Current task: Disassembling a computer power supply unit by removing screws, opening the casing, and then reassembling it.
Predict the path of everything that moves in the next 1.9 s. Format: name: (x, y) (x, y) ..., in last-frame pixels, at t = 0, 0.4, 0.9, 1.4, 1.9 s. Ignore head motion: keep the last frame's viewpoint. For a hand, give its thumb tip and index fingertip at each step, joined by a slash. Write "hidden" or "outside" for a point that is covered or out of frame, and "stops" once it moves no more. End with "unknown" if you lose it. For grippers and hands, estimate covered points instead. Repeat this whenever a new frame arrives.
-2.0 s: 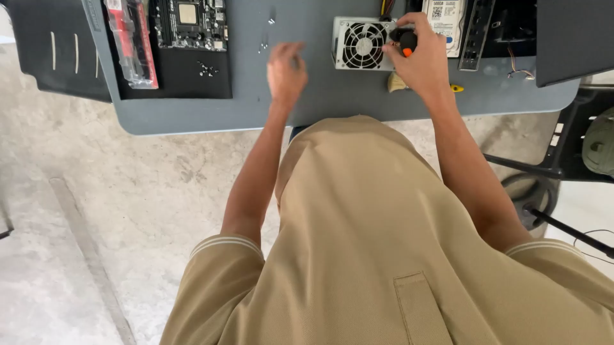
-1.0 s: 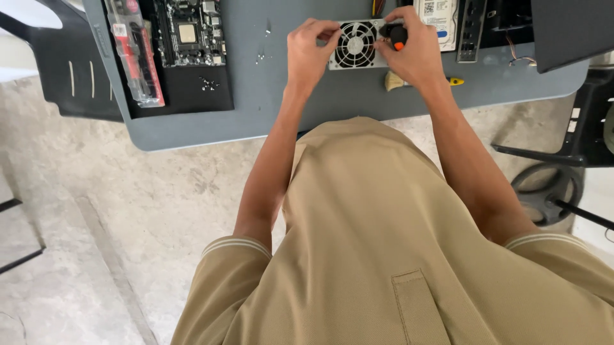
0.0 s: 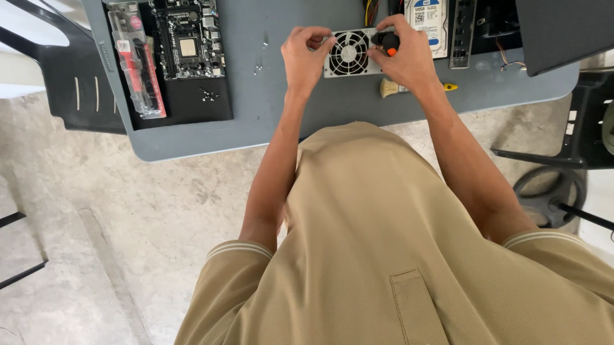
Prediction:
black and orange screwdriver: (390, 44) (393, 42) (375, 30) (351, 13) (349, 13)
left hand: (334, 38)/(331, 34) (339, 39)/(324, 23) (337, 36)/(328, 20) stops

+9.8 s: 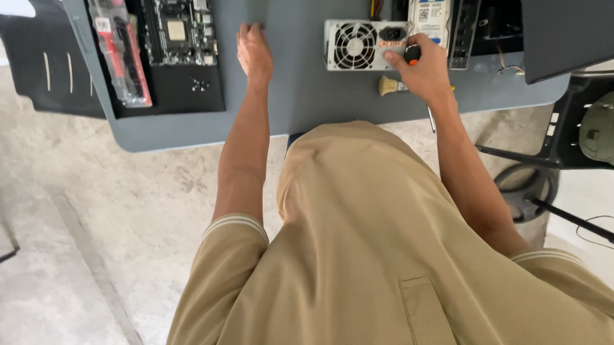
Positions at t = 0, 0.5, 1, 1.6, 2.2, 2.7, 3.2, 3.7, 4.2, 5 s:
silver computer power supply unit: (366, 45) (366, 41) (366, 38) (367, 38) (365, 34) (361, 35) (358, 33) (360, 34) (361, 34) (371, 39)
black and orange screwdriver: (413, 57) (412, 52) (411, 48) (412, 47) (411, 45) (411, 45) (404, 44) (409, 41) (409, 39) (438, 50)
small silver screw: hidden (349, 48) (383, 68) (382, 66) (378, 63) hidden hidden hidden hidden hidden
left hand: (259, 32)/(261, 24) (344, 53)/(347, 47) (374, 63)/(372, 61) (374, 61)/(371, 60) (368, 57)/(370, 60) (370, 56)/(366, 56) (364, 51)/(363, 47) (366, 55)/(365, 55) (360, 68)/(355, 14) (375, 62)/(358, 12)
right hand: (387, 53)/(405, 49) (385, 48)/(406, 50) (384, 46)/(406, 45) (385, 44)/(406, 41) (383, 41)/(406, 42) (379, 43)/(401, 36) (377, 39)/(402, 46) (378, 40)/(407, 44) (378, 41)/(404, 41) (435, 47)/(455, 39)

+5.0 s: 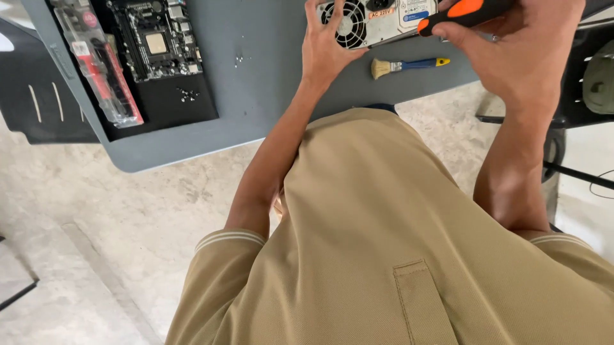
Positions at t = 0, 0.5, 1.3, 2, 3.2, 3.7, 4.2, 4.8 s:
silver computer power supply unit: (361, 21) (360, 23) (360, 22) (363, 17) (364, 11) (362, 14) (358, 23) (369, 36)
black and orange screwdriver: (437, 23) (427, 28) (418, 33) (417, 25) (425, 19) (420, 17) (413, 48) (434, 94)
left hand: (368, 45)/outside (369, 43)/outside (369, 43)/(343, 3) (372, 39)/outside (374, 32)/outside (377, 34)/outside (352, 3)/outside (361, 19)/outside
right hand: (434, 20)/(455, 9) (419, 32)/(446, 18) (414, 40)/(428, 16) (399, 30)/(440, 14) outside (475, 17)/(444, 2) (443, 61)/(431, 38) (438, 107)/(463, 107)

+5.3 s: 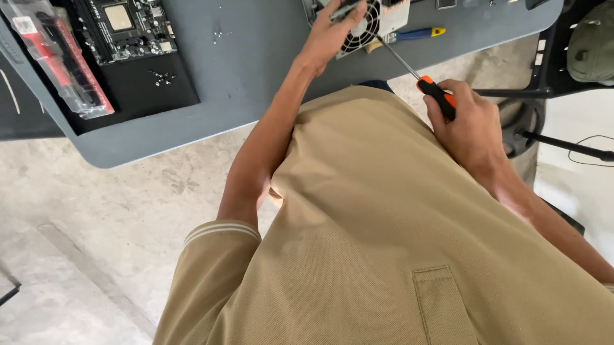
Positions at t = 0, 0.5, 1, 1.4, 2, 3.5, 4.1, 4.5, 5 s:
silver computer power supply unit: (361, 21) (355, 24) (352, 23) (348, 22) (349, 25) (346, 25) (318, 26) (313, 21) (318, 16)
black and orange screwdriver: (429, 87) (435, 90) (434, 91) (427, 95) (429, 95) (420, 84) (421, 89) (414, 36) (375, 2)
left hand: (361, 18)/outside (360, 27)/(345, 3) (362, 29)/(357, 29) (356, 27)/(354, 19) (356, 28)/(354, 29) (350, 24)/outside (319, 48)/(314, 42) (306, 61)/(306, 38) (291, 32)/(282, 54)
right hand: (430, 100)/(443, 86) (433, 101)/(445, 84) (431, 101)/(442, 84) (434, 90)/(423, 99) (435, 93)/(434, 100) (417, 87)/(427, 84) (423, 93)/(422, 92) (409, 45)/(408, 35) (380, 11)/(379, 2)

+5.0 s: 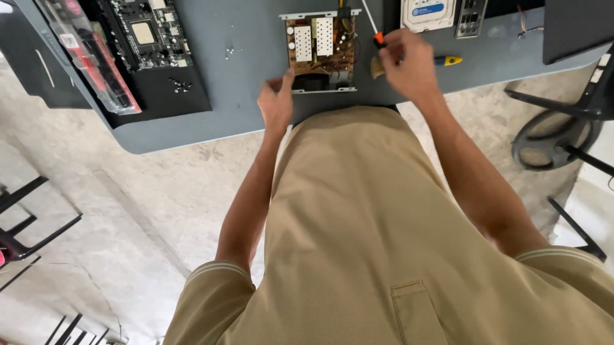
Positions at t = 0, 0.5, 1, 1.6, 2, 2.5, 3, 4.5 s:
black and orange screwdriver: (380, 41) (372, 16) (385, 26) (393, 26) (391, 24) (391, 25) (390, 23) (392, 30)
left hand: (290, 70)/(284, 81) (302, 75)/(294, 74) (289, 72)/(284, 74) (288, 72)/(284, 75) (287, 73)/(283, 75) (288, 74)/(284, 75) (288, 72)/(284, 76) (293, 79)/(289, 88)
right hand: (384, 50)/(385, 42) (355, 32)/(357, 30) (356, 37)/(349, 34) (360, 36)/(359, 44) (356, 37)/(359, 41) (356, 38)/(358, 40) (356, 36)/(360, 42) (363, 42)/(359, 45)

